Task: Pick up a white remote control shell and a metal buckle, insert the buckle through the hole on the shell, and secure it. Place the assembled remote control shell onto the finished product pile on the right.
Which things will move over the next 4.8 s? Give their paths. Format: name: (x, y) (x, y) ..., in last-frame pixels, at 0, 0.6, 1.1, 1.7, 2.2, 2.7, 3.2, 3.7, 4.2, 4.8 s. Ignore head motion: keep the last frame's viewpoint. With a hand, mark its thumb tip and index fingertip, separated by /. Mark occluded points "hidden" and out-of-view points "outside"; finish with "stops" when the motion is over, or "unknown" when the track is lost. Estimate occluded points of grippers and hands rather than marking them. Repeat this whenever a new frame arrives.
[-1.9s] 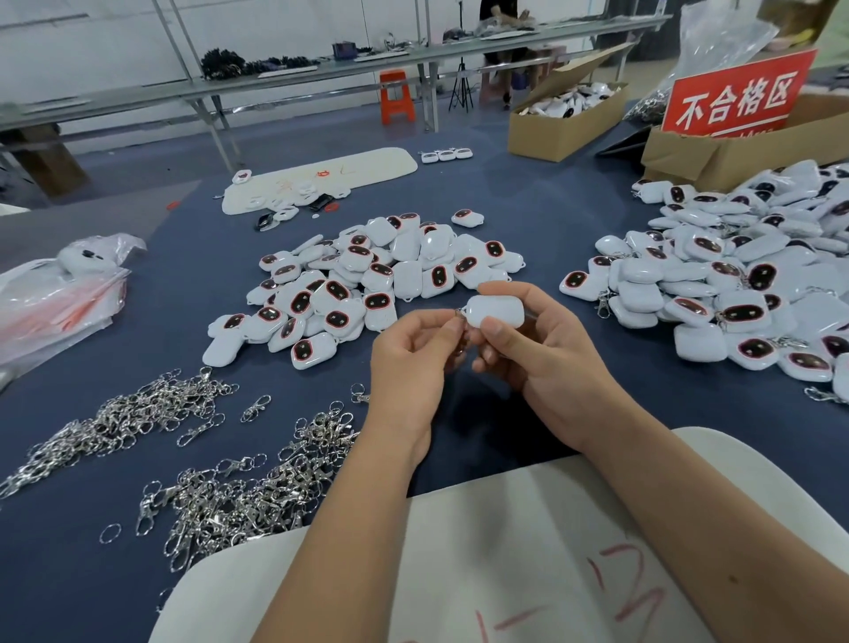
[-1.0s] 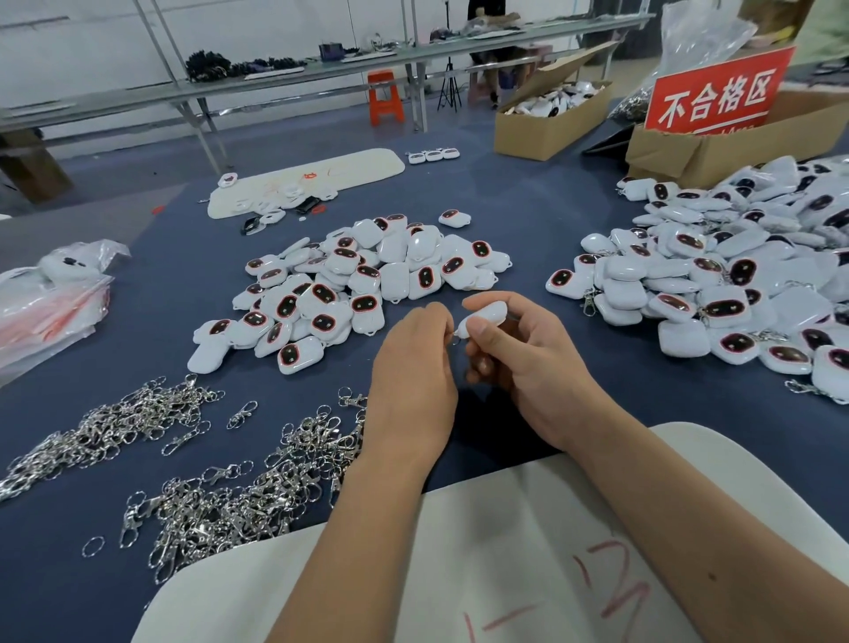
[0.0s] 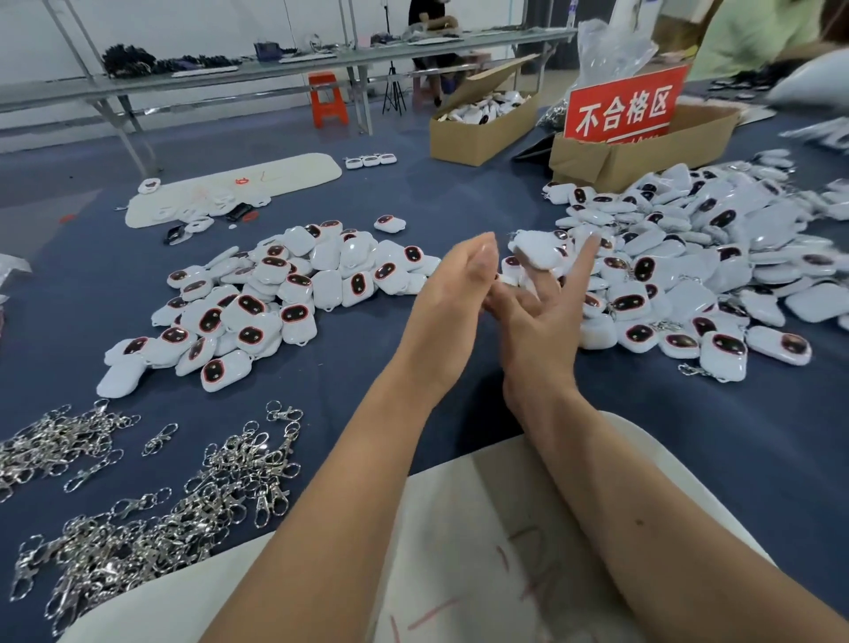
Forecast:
white remote shell: hidden hidden (363, 350) (380, 365) (410, 347) (434, 350) (441, 345) (448, 340) stops
metal buckle with ring: (283, 412) (283, 412) (283, 412) (283, 412) (303, 402) (384, 333) (392, 325) (397, 344) (396, 346) (390, 344)
left hand: (488, 247)/(507, 240) (331, 339)/(284, 324) (366, 354)/(370, 332) (331, 381)/(304, 384) (300, 418)/(292, 404) (381, 331)/(382, 320) (380, 330)/(379, 320) (389, 339)/(389, 340) (387, 335)/(397, 337) (383, 325)/(388, 328)
right hand: (492, 290)/(585, 240) (412, 350)/(403, 309) (390, 366)/(369, 333) (369, 379)/(363, 340) (394, 355)/(393, 340) (378, 349)/(380, 342) (411, 317)/(406, 322) (403, 335)/(393, 327) (400, 335)/(403, 329) (406, 323)/(401, 312)

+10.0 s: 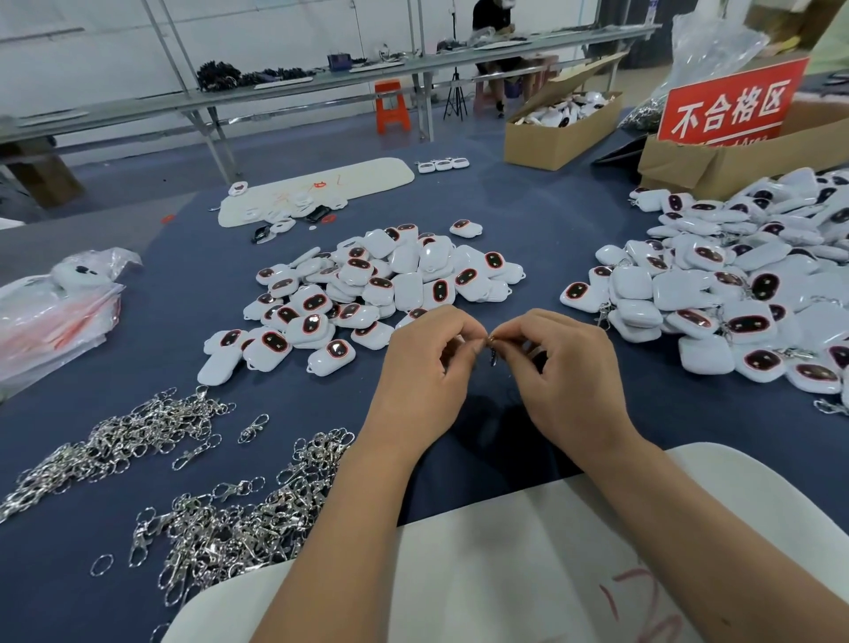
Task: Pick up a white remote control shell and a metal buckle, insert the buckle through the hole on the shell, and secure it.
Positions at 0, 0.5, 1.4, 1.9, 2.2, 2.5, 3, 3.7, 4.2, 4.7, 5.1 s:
white remote shell: hidden hidden (544, 335) (545, 336) (545, 336) (545, 336) (554, 331) (537, 324) (516, 311) (510, 322) (508, 321)
metal buckle with ring: (492, 353) (493, 356) (518, 360) (524, 365) (524, 366) (523, 368) (521, 354) (512, 362) (477, 339) stops
left hand: (472, 343)/(484, 347) (472, 348)/(479, 358) (503, 361)/(509, 368) (509, 364)/(512, 373) (506, 365)/(510, 371) (502, 360)/(514, 366) (512, 357)/(518, 351) (498, 350)/(501, 356) (475, 325)/(470, 319) (469, 346)/(478, 347) (471, 345)/(476, 337)
right hand: (501, 341)/(493, 346) (499, 344)/(493, 347) (527, 312)/(532, 312) (527, 317)/(533, 317) (525, 317)/(531, 317) (522, 318)/(536, 318) (536, 309)/(548, 318) (499, 322)/(534, 313) (520, 323)/(511, 288) (497, 340)/(502, 302) (497, 337)/(504, 305)

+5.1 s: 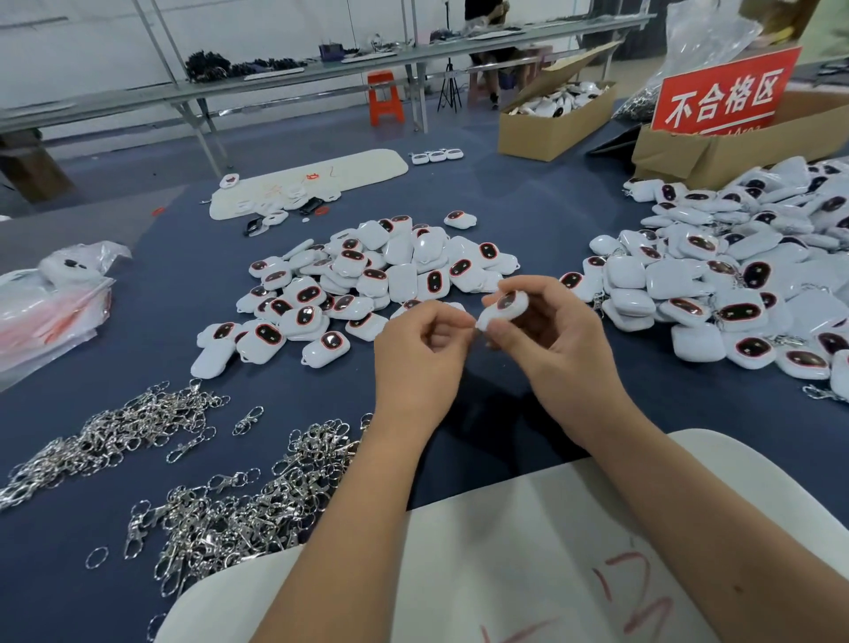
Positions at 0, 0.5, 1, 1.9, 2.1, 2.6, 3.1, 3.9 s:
white remote shell: (503, 310) (505, 303) (503, 312) (509, 304) (508, 307) (516, 306) (599, 285) hidden
metal buckle with ring: (475, 331) (472, 308) (468, 334) (465, 323) (477, 327) (479, 320) (550, 305) hidden
white remote shell: (454, 310) (454, 310) (454, 310) (454, 310) (454, 310) (454, 310) (454, 310) (504, 346)
white remote shell: (406, 312) (406, 312) (406, 312) (406, 312) (406, 312) (406, 312) (406, 312) (475, 331)
left hand: (466, 335)/(471, 327) (470, 316)/(469, 305) (462, 331)/(477, 332) (467, 319)/(479, 334) (466, 323)/(476, 337) (460, 318)/(475, 322) (511, 313)/(520, 286) (456, 343)/(481, 320)
right hand: (492, 326)/(498, 294) (496, 319)/(502, 290) (489, 331)/(500, 297) (503, 317)/(508, 287) (495, 327)/(502, 290) (513, 318)/(513, 279) (574, 286)/(610, 268) (487, 354)/(479, 321)

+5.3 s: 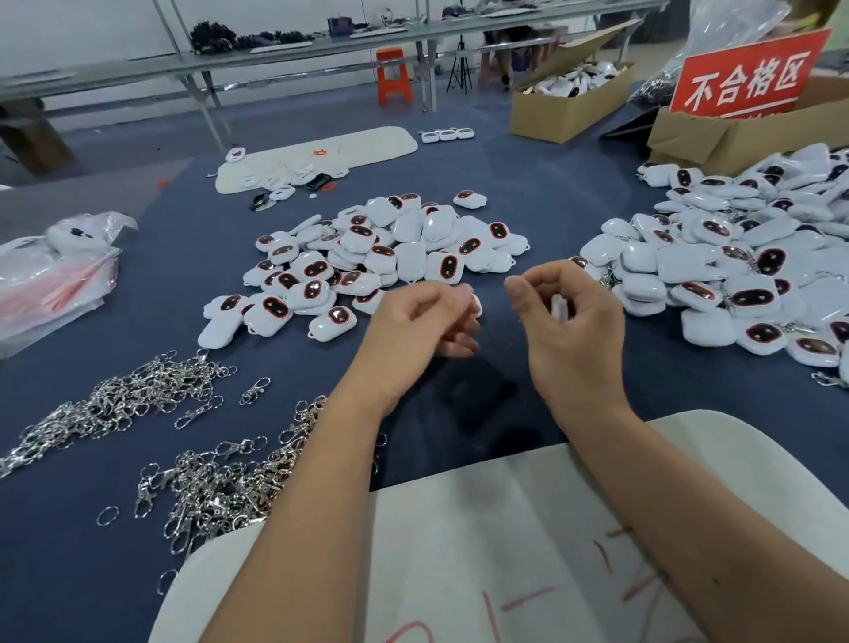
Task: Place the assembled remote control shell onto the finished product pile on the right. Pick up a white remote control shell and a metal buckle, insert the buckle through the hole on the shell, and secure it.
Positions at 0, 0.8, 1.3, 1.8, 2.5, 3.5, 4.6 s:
white remote shell: (558, 309) (556, 312) (546, 316) (540, 314) stops
metal buckle with ring: hidden (499, 304) (477, 308) (489, 312) (487, 316) (485, 315) (486, 323)
left hand: (462, 294)/(476, 314) (484, 322)/(490, 320) (465, 304)/(471, 307) (479, 313)/(483, 312) stops
right hand: (509, 278)/(515, 297) (511, 286)/(520, 296) (501, 296)/(497, 285) (496, 296)/(486, 302) (491, 302)/(484, 304) (494, 297)/(486, 292) (494, 308)/(483, 305)

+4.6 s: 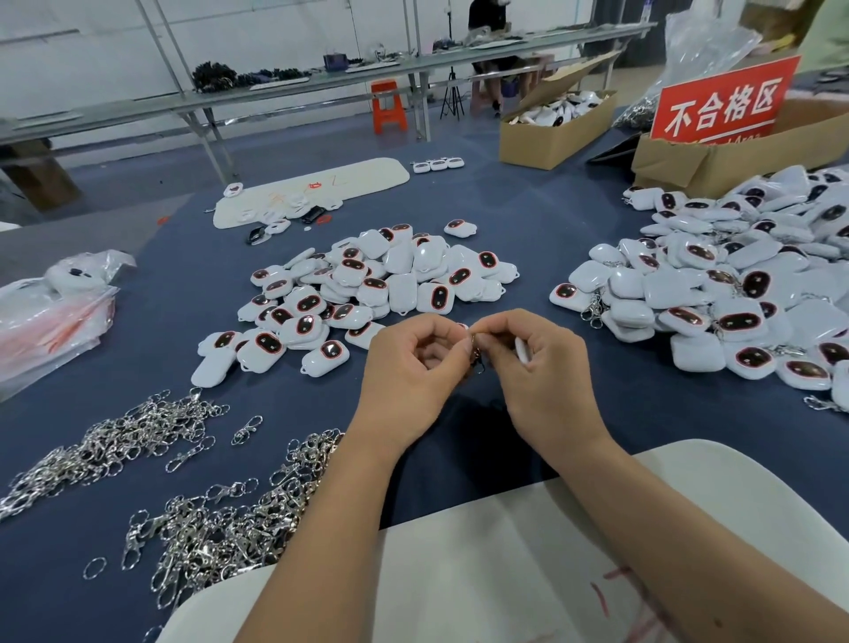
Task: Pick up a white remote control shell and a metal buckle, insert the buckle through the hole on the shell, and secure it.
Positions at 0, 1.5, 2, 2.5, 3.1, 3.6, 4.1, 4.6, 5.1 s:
white remote shell: (521, 350) (531, 346) (527, 352) (536, 344) (523, 318) (526, 333) (527, 332) (536, 328) (528, 328)
metal buckle with ring: (476, 355) (481, 355) (480, 359) (484, 355) (497, 368) (512, 368) (514, 368) (511, 349) (501, 356)
left hand: (466, 345)/(469, 348) (467, 345)/(476, 349) (467, 350)/(475, 354) (472, 349)/(482, 353) (487, 362)/(495, 366) (494, 364)/(501, 369) (496, 368)/(500, 372) (496, 343)/(502, 344) (488, 343)/(495, 349)
right hand: (484, 339)/(472, 338) (485, 333)/(473, 340) (491, 338)/(480, 344) (504, 341)/(492, 333) (515, 316)/(523, 295) (509, 326)/(529, 319) (514, 327)/(533, 320) (523, 313)/(553, 319) (517, 313)/(547, 319)

